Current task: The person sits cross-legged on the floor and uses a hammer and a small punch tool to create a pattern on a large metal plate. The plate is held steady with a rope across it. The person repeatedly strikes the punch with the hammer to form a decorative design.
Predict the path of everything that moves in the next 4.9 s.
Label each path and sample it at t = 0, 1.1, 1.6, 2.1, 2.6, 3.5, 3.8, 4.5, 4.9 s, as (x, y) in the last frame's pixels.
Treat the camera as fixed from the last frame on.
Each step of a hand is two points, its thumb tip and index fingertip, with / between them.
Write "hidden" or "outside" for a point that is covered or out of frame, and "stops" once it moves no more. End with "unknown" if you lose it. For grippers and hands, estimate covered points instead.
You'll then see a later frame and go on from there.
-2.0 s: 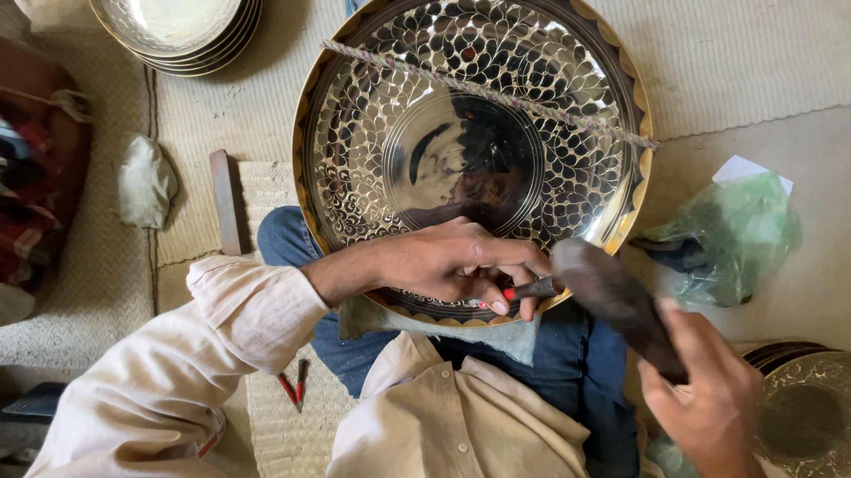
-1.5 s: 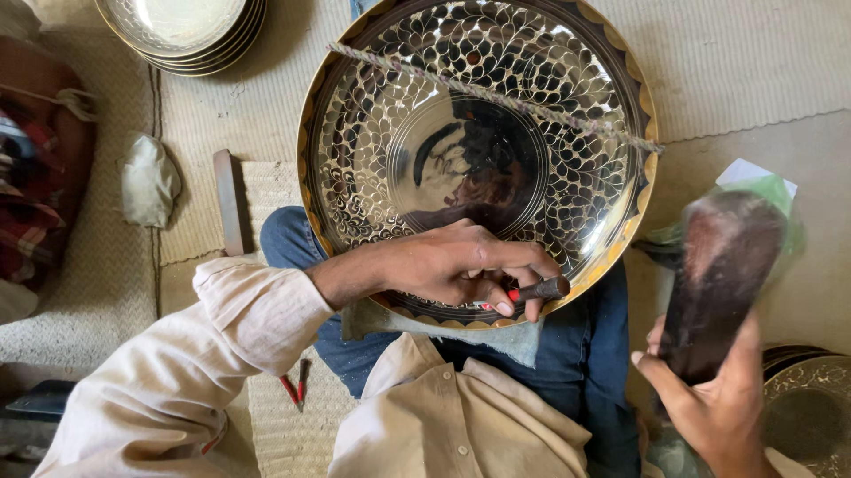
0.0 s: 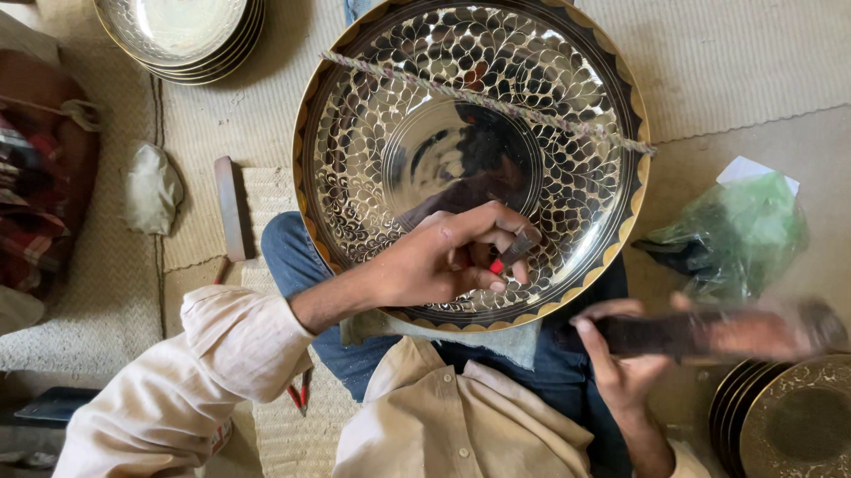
dark wooden bar mallet: (705, 333) (612, 282) (674, 255) (602, 269) (677, 243) (704, 229) (631, 250) (689, 222) (680, 228)
metal punch with red band: (511, 254) (515, 276) (520, 273) (511, 275) (516, 272) (516, 258) stops
left hand: (502, 288)/(532, 239) (507, 296)/(543, 257) (507, 293)/(539, 253) (506, 293)/(536, 254) (505, 292)/(540, 254) (511, 287)/(537, 242) stops
right hand: (589, 322)/(681, 287) (650, 337)/(659, 277) (639, 324)/(687, 244) (655, 322)/(647, 253) (641, 322)/(697, 234) (647, 305)/(695, 245) (651, 303)/(674, 231) (660, 305)/(713, 206) (657, 301)/(707, 209)

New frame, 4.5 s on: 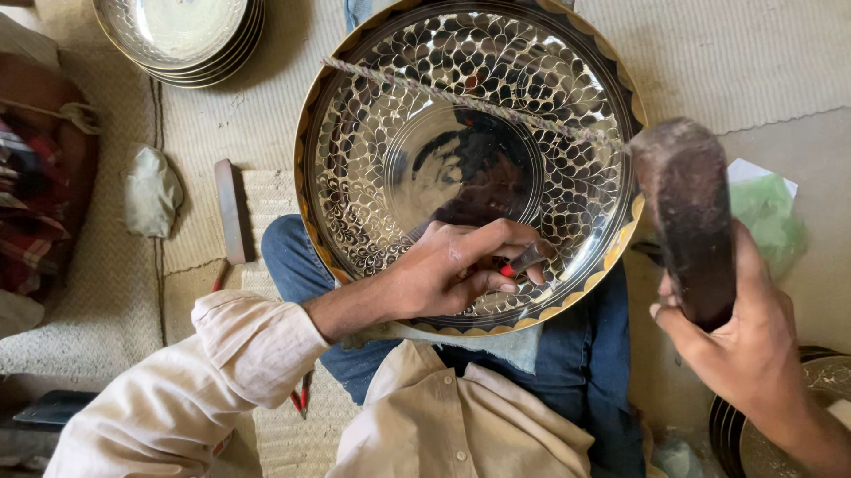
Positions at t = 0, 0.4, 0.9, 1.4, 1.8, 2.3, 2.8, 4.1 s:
dark wooden bar mallet: (691, 223) (683, 229) (632, 254) (707, 284) (705, 266) (593, 245) (679, 208) (612, 246)
left hand: (515, 285)/(538, 245) (508, 280)/(538, 239) (512, 288)/(539, 248) (503, 274)/(528, 236) (499, 280)/(531, 240) (503, 270)/(528, 229) (505, 267)/(532, 230) (508, 266)/(531, 237)
right hand: (663, 307)/(717, 207) (660, 302)/(711, 210) (654, 307)/(675, 224) (589, 300)/(666, 269) (652, 314)/(719, 274) (655, 297)/(681, 209) (675, 291)/(692, 209) (650, 304)/(674, 228)

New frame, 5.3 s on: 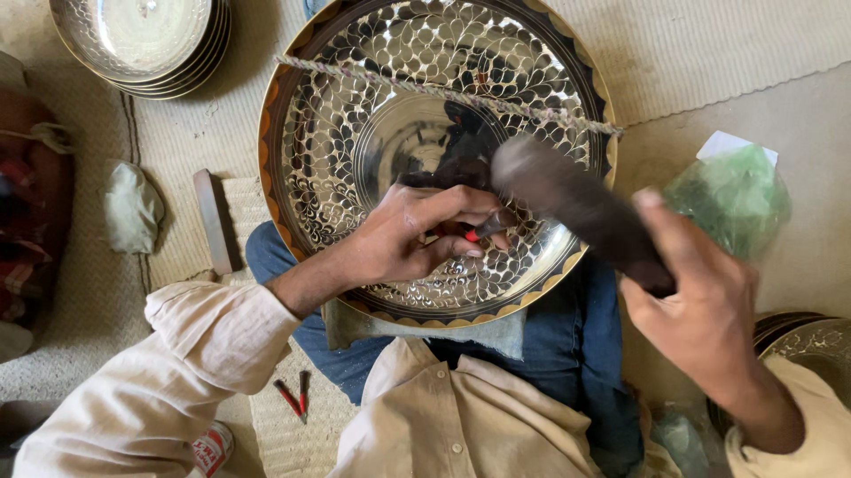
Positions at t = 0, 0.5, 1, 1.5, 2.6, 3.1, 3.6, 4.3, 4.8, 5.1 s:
dark wooden bar mallet: (588, 212) (617, 197) (614, 196) (585, 215) (718, 349) (712, 297) (690, 262) (624, 266) (625, 272) (655, 278)
metal punch with red band: (485, 227) (486, 226) (487, 228) (484, 229) (519, 260) (523, 249) (520, 251) (519, 248) (519, 253) (500, 233)
left hand: (471, 240)/(500, 206) (479, 242)/(508, 208) (469, 238)/(505, 207) (472, 237)/(504, 210) (484, 255)/(546, 248) (494, 261)/(553, 238) (488, 252)/(545, 235) (473, 243)/(546, 235) (472, 245)/(542, 244) (493, 245)/(538, 227)
right hand: (628, 270)/(642, 196) (630, 261)/(667, 166) (652, 250)/(659, 173) (660, 250)/(651, 169) (618, 326)/(757, 320) (611, 328)/(721, 304) (623, 312)/(705, 258) (650, 318)/(712, 250) (658, 320)/(691, 257) (622, 311)/(694, 277)

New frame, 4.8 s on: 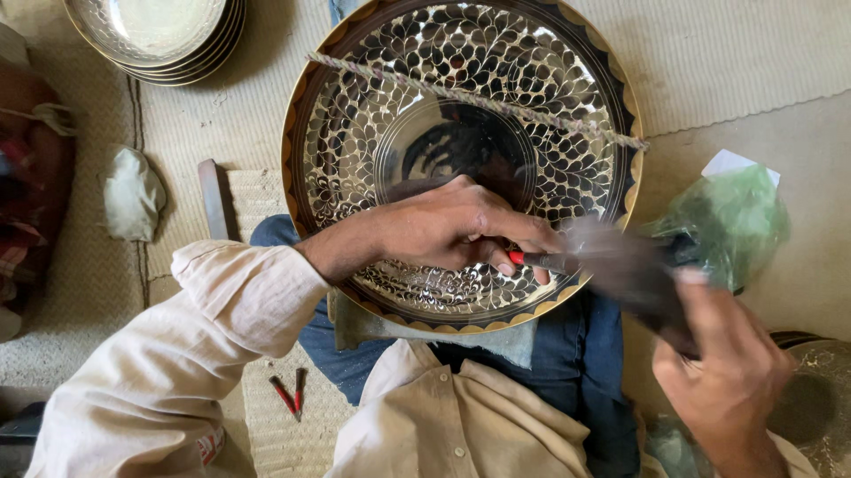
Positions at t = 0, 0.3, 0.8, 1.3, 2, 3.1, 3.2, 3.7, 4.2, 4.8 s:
dark wooden bar mallet: (636, 283) (667, 289) (692, 269) (765, 365) (633, 308) (700, 293) (660, 305) (785, 308) (697, 300) (619, 252)
metal punch with red band: (536, 259) (520, 238) (524, 272) (531, 302) (527, 298) (531, 298) (529, 298) (532, 292) (516, 250) (521, 268)
left hand: (487, 249)/(560, 251) (511, 250)/(560, 234) (507, 307)/(546, 252) (510, 324)/(563, 286) (508, 318)/(564, 285) (506, 306)/(559, 288) (502, 309)/(560, 286) (507, 310)/(558, 281) (514, 285)/(531, 225) (515, 297)/(543, 237)
right hand: (666, 330)/(704, 270) (632, 321)/(707, 290) (603, 325)/(632, 308) (682, 362)/(779, 340) (661, 360)/(713, 296) (685, 351)/(705, 294) (680, 352)/(716, 283) (681, 340)/(727, 316) (582, 307)/(656, 266) (648, 297)/(690, 242)

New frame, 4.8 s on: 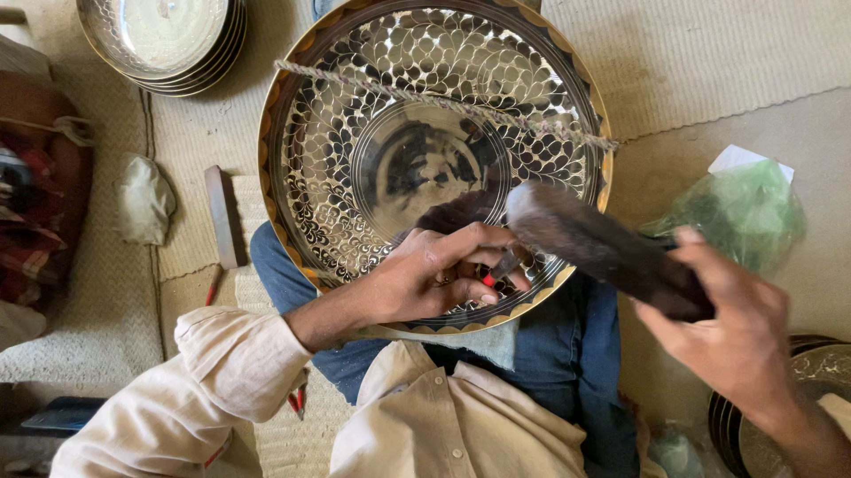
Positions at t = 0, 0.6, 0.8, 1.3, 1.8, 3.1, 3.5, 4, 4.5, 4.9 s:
dark wooden bar mallet: (609, 252) (636, 212) (625, 218) (597, 241) (627, 241) (608, 224) (632, 215) (595, 250) (637, 229) (597, 255)
right hand: (640, 299)/(681, 243) (641, 296)/(654, 206) (645, 298)/(645, 211) (647, 296)/(650, 207) (663, 312)/(641, 223) (635, 290)/(647, 209) (643, 288)/(659, 197) (660, 292)/(664, 207) (676, 299)/(653, 217) (667, 295)/(652, 215)

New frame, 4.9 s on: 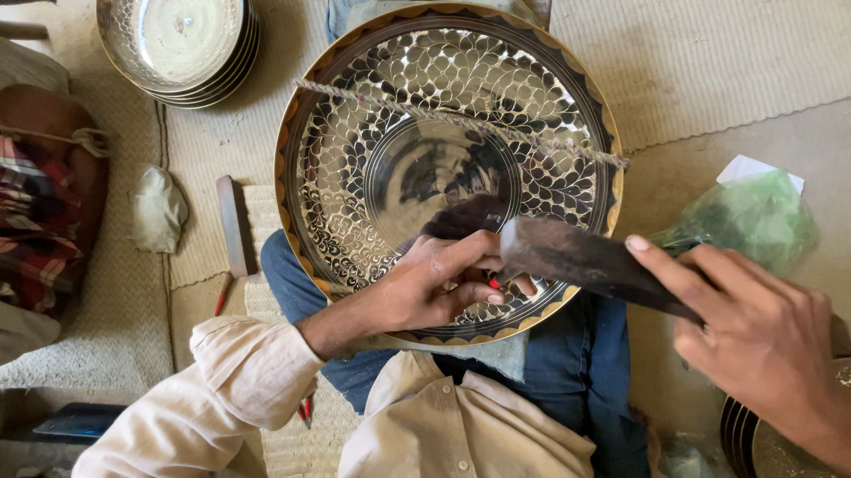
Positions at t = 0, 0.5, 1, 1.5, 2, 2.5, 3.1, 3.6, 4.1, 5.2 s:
dark wooden bar mallet: (605, 266) (652, 229) (578, 245) (626, 211) (615, 237) (601, 256) (615, 216) (625, 220) (626, 224) (598, 239)
metal punch with red band: (503, 278) (501, 259) (502, 267) (503, 263) (504, 266) (500, 269) (497, 250) (508, 262) stops
left hand: (503, 294)/(525, 252) (499, 281)/(512, 241) (500, 287)/(518, 241) (501, 287)/(521, 241) (502, 288)/(521, 244) (503, 287)/(521, 246) (498, 270)/(514, 227) (504, 284)/(525, 248) (498, 281)/(522, 242) (507, 283)/(532, 244)
right hand: (675, 306)/(660, 227) (682, 272)/(745, 201) (639, 286)/(648, 206) (653, 285)/(636, 208) (658, 291)/(657, 205) (674, 297)/(663, 215) (672, 270)/(685, 207) (641, 282)/(635, 220) (648, 282)/(668, 199) (681, 278)/(676, 208)

